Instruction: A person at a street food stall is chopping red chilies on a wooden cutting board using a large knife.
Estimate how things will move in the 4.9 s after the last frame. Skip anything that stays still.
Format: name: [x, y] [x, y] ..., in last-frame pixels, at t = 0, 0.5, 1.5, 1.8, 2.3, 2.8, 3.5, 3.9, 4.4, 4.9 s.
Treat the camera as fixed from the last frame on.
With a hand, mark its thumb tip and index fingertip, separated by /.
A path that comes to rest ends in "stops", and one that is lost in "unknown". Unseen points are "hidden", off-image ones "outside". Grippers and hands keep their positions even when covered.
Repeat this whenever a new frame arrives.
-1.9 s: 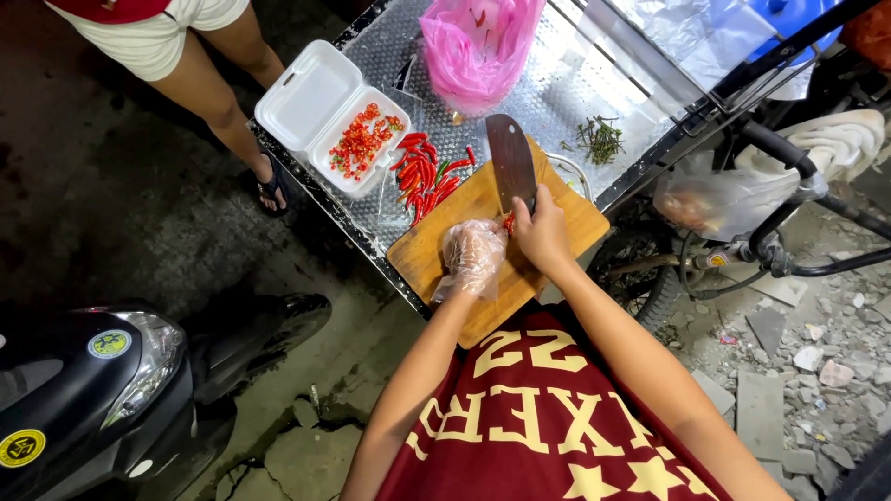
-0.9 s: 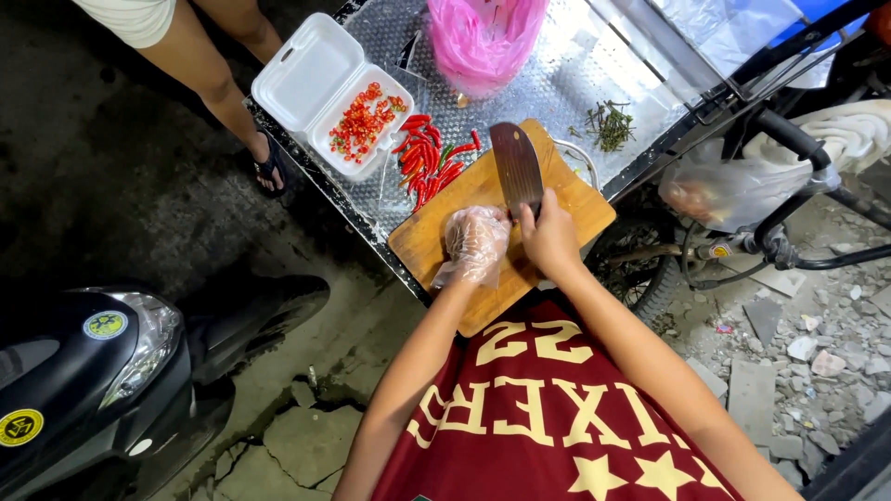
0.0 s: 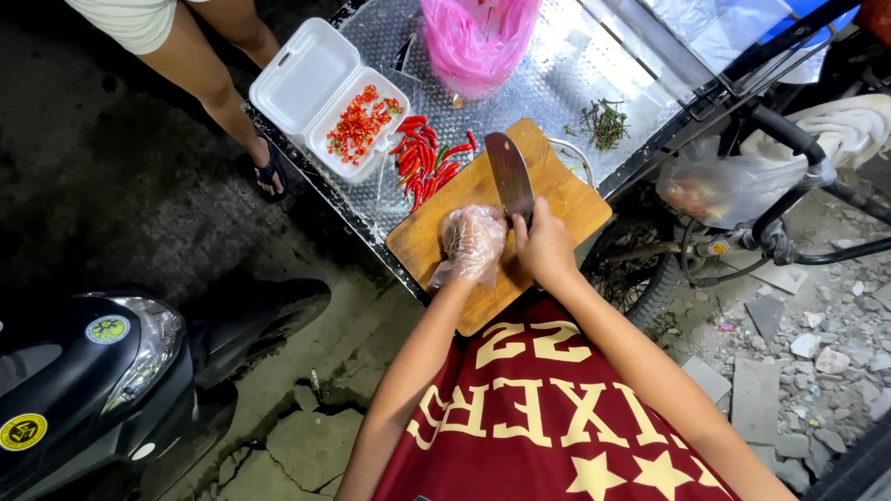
large cleaver knife: [510, 177] [547, 151] [533, 216] [505, 201] [380, 120] [360, 97] [520, 164] [530, 193] [527, 200] [540, 194]
red chili, sliced into pieces: hidden [509, 208] [502, 212] [478, 195] [358, 125] [362, 138] hidden hidden hidden hidden
left hand: [501, 222]/[504, 225] [500, 225]/[499, 222] [506, 225]/[500, 207] [473, 206]/[475, 188] [344, 88]/[349, 86] [376, 139]/[369, 107] [424, 158]/[420, 161] [411, 172]/[406, 181] [398, 162]/[404, 175] [476, 227]/[482, 233]
right hand: [514, 216]/[528, 219] [555, 184]/[563, 179] [557, 244]/[566, 214] [526, 229]/[535, 199] [399, 140]/[407, 109] [379, 117]/[390, 86] [545, 195]/[559, 175] [562, 221]/[574, 195] [564, 229]/[570, 200] [571, 223]/[575, 208]

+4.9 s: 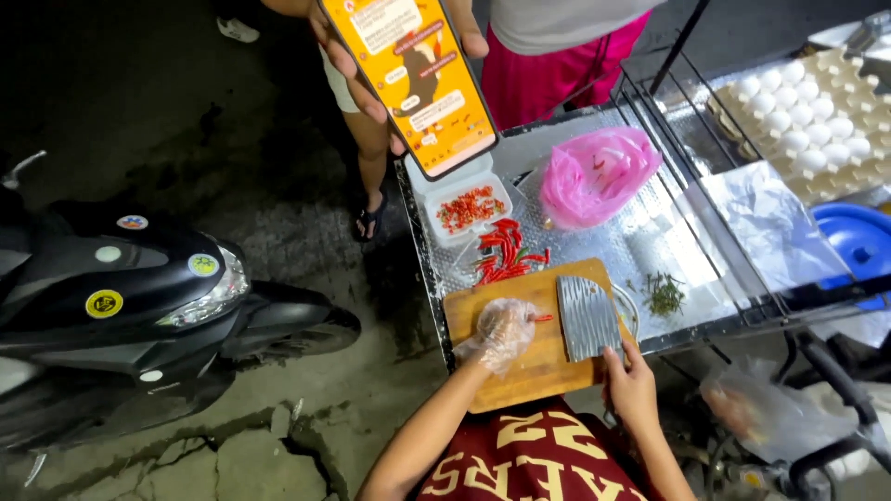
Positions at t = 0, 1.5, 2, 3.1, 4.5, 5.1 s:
large cleaver knife: [589, 319] [563, 296] [553, 293] [561, 288] stops
left hand: [524, 322]/[527, 328] [545, 325]/[540, 331] [551, 339]/[551, 343] [542, 325]/[541, 330] [539, 318]/[533, 333] [545, 329]/[537, 342]
right hand: [606, 353]/[614, 345] [559, 330]/[567, 336] [545, 330]/[557, 337] [558, 318]/[567, 323] [555, 321]/[565, 328] [547, 320]/[559, 327]

